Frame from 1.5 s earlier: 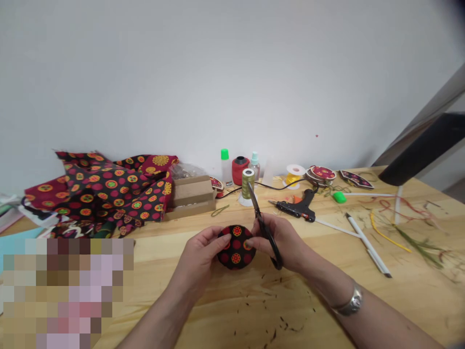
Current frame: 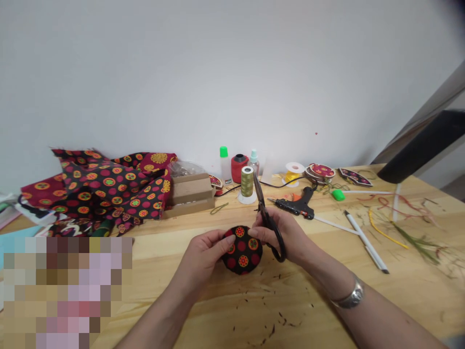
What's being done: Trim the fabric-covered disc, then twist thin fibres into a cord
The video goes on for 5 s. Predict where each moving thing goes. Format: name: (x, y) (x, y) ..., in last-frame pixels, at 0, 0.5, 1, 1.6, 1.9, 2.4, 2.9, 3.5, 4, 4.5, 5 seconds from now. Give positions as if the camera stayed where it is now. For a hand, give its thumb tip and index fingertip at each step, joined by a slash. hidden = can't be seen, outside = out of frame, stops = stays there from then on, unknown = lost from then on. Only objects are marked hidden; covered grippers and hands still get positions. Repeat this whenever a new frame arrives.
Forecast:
round black patterned fabric-covered disc: (242, 249) (238, 254) (240, 242) (245, 222) (245, 222) (240, 230) (237, 225) (237, 231) (240, 253) (240, 243) (236, 246)
large black scissors: (266, 218) (261, 228) (265, 219) (277, 206) (277, 206) (272, 210) (270, 213) (269, 214) (261, 224) (265, 217) (263, 222)
left hand: (237, 237)/(240, 236) (234, 234)/(239, 237) (228, 226)/(239, 233) (222, 227)/(222, 233) (218, 222)/(222, 238) (231, 233)/(231, 232) (236, 235)/(237, 223) (231, 232)/(228, 224) (236, 239)/(236, 234) (231, 233)/(234, 226) (233, 235)/(232, 231)
right hand: (248, 233)/(259, 230) (245, 248)/(255, 239) (249, 235)/(258, 230) (256, 217)/(267, 215) (256, 218)/(267, 215) (252, 224)/(263, 220) (250, 228)/(260, 223) (248, 231)/(260, 224) (246, 246)/(255, 236) (249, 234)/(258, 229) (246, 241)/(256, 233)

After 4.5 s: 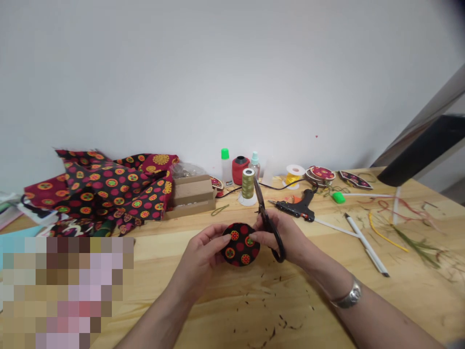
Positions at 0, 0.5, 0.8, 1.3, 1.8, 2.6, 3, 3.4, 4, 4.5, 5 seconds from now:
round black patterned fabric-covered disc: (240, 244) (237, 248) (239, 247) (238, 251) (212, 227) (217, 229) (215, 227) (224, 242) (237, 246) (245, 254) (245, 254)
large black scissors: (266, 219) (265, 223) (264, 224) (263, 225) (260, 231) (264, 254) (264, 254) (274, 250) (276, 229) (257, 216) (260, 227)
left hand: (232, 235)/(234, 228) (234, 236)/(233, 233) (235, 237)/(234, 231) (241, 244)/(241, 236) (205, 222)/(206, 214) (209, 225)/(211, 216) (209, 223)/(209, 215) (223, 237)/(222, 228) (240, 238)/(234, 227) (212, 207)/(214, 205) (224, 222)/(228, 216)
right hand: (250, 236)/(259, 231) (247, 242)/(257, 234) (247, 241)/(257, 234) (246, 246)/(256, 237) (262, 235)/(268, 236) (263, 218)/(254, 220) (270, 250)/(262, 257) (293, 251)/(280, 245) (294, 240)/(280, 225) (264, 226)/(257, 213) (264, 235)/(264, 225)

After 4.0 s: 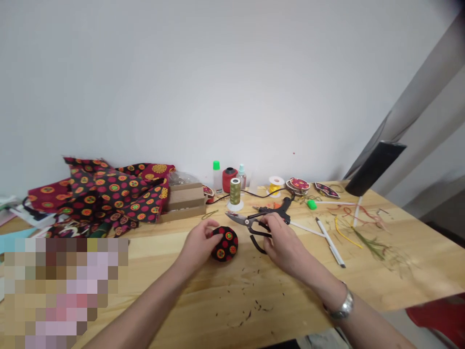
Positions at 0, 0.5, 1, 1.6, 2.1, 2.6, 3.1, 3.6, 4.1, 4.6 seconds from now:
round black patterned fabric-covered disc: (223, 244) (230, 252) stops
large black scissors: (254, 227) (240, 216) (242, 225) (241, 228) (244, 222) (249, 215) (243, 224) (240, 228) (241, 228) (246, 219)
left hand: (226, 236)/(221, 227) (203, 209)/(205, 208) (213, 221)/(216, 216) (219, 225)/(222, 225) (215, 224)/(217, 226) (234, 251)/(238, 251) (219, 224)/(214, 213) (225, 229)/(217, 215) (220, 227)/(217, 216) (208, 217)/(210, 217)
right hand: (270, 238)/(259, 225) (246, 226)/(241, 215) (246, 234)/(247, 226) (244, 238)/(247, 228) (248, 232)/(250, 223) (249, 227)/(253, 215) (248, 233)/(250, 224) (245, 238)/(247, 227) (245, 237)/(247, 227) (250, 228)/(253, 220)

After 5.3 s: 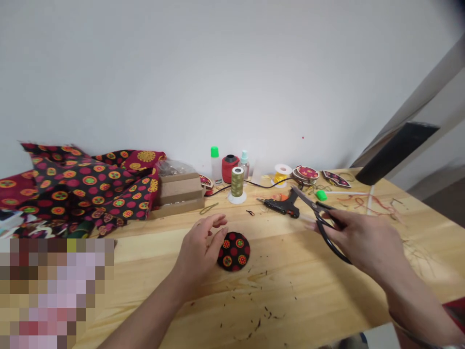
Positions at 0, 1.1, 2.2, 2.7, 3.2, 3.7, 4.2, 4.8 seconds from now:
large black scissors: (323, 220) (355, 232) stops
small dark fabric scrap: (251, 212) (251, 212) (249, 211) (262, 265) (251, 247) (255, 252) (244, 292) hidden
left hand: (225, 228)/(224, 216) (220, 225)/(223, 231) (222, 227)/(224, 227) (220, 226)/(223, 227) (217, 224)/(222, 216) (218, 225)/(222, 216) (213, 218)/(217, 213) (213, 214)/(218, 215)
right hand: (314, 219)/(326, 223) (292, 210)/(292, 201) (251, 212)/(252, 213) (265, 242)/(261, 256) (281, 238)/(260, 243) (279, 301)/(250, 282) outside (233, 259)/(232, 230)

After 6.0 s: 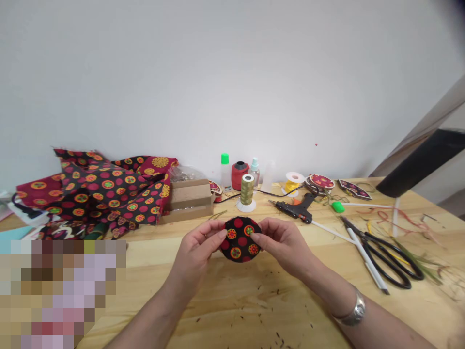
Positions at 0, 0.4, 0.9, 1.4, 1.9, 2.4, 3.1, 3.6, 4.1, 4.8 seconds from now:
round black patterned fabric-covered disc: (240, 239) (243, 237) (242, 241) (252, 261) (236, 239) (223, 226) (228, 231) (238, 253) (233, 245) (234, 239)
left hand: (226, 231)/(229, 227) (245, 250)/(229, 212) (232, 232)/(232, 220) (248, 258)/(253, 251) (234, 235)/(236, 232) (217, 223)/(218, 224) (224, 228)/(226, 228) (241, 243)/(239, 243) (234, 235)/(235, 233) (239, 245)/(246, 240)
right hand: (251, 234)/(253, 239) (253, 233)/(257, 237) (252, 235)/(255, 239) (263, 218)/(263, 232) (266, 213)/(277, 236) (269, 295)/(280, 242) outside/(184, 334) outside (249, 333)/(264, 347) (257, 226)/(233, 256)

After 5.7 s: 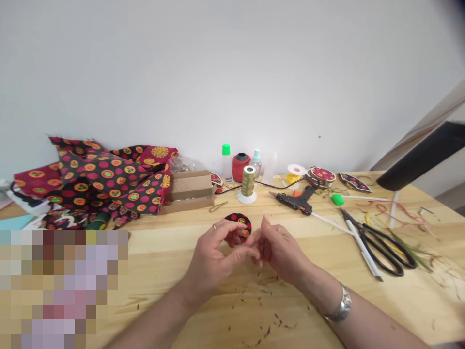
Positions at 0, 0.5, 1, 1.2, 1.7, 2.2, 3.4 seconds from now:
round black patterned fabric-covered disc: (237, 228) (237, 228) (235, 228) (236, 231) (262, 220) (256, 227) (256, 227)
left hand: (251, 247)/(248, 231) (212, 212)/(218, 232) (200, 205)/(217, 208) (201, 206)/(219, 209) (210, 208)/(220, 210) (216, 213)/(218, 210) (241, 236)/(247, 228)
right hand: (262, 217)/(252, 249) (251, 230)/(249, 221) (230, 249)/(239, 204) (231, 247)/(237, 206) (264, 214)/(261, 208) (228, 198)/(226, 202) (249, 97)/(251, 103)

